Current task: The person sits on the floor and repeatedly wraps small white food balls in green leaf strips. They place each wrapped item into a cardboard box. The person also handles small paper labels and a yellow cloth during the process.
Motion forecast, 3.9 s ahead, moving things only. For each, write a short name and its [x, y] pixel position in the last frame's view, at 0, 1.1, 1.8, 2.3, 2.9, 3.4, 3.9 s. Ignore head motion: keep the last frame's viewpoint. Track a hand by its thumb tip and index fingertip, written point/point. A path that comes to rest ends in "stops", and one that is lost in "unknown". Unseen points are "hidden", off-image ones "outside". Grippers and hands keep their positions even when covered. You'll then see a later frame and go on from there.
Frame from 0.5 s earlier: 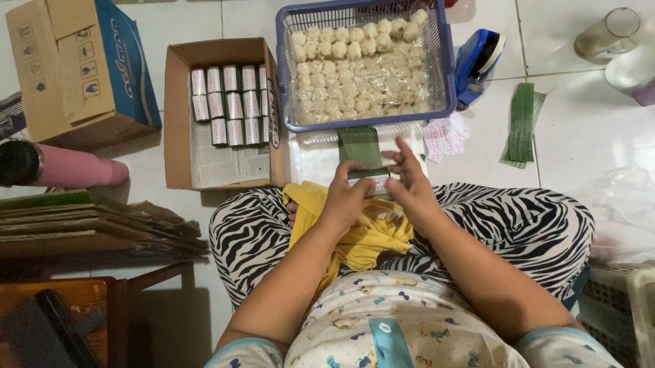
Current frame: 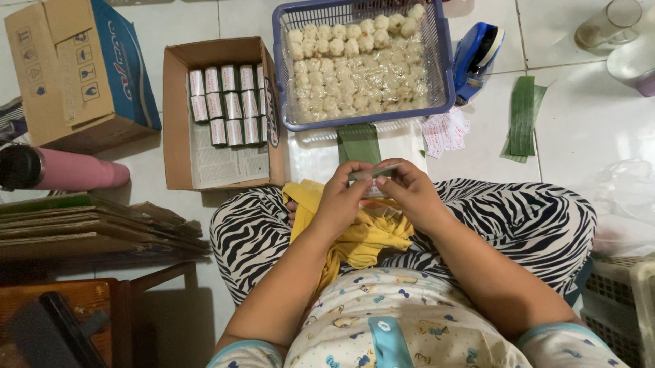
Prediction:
green leaf-wrapped food packet: [372, 180] [368, 184] [367, 178] [373, 177] [373, 175] [363, 171] [363, 166]
left hand: [368, 177]/[370, 168] [363, 183]/[364, 172] [372, 181]/[361, 167] [367, 178]/[359, 161] [372, 181]/[364, 163] [362, 177]/[346, 150] [362, 171]/[346, 145]
right hand: [381, 181]/[378, 169] [379, 193]/[375, 172] [368, 201]/[372, 161] [377, 198]/[380, 158] [386, 194]/[399, 138] [472, 72]/[470, 82] [474, 80]/[473, 77]

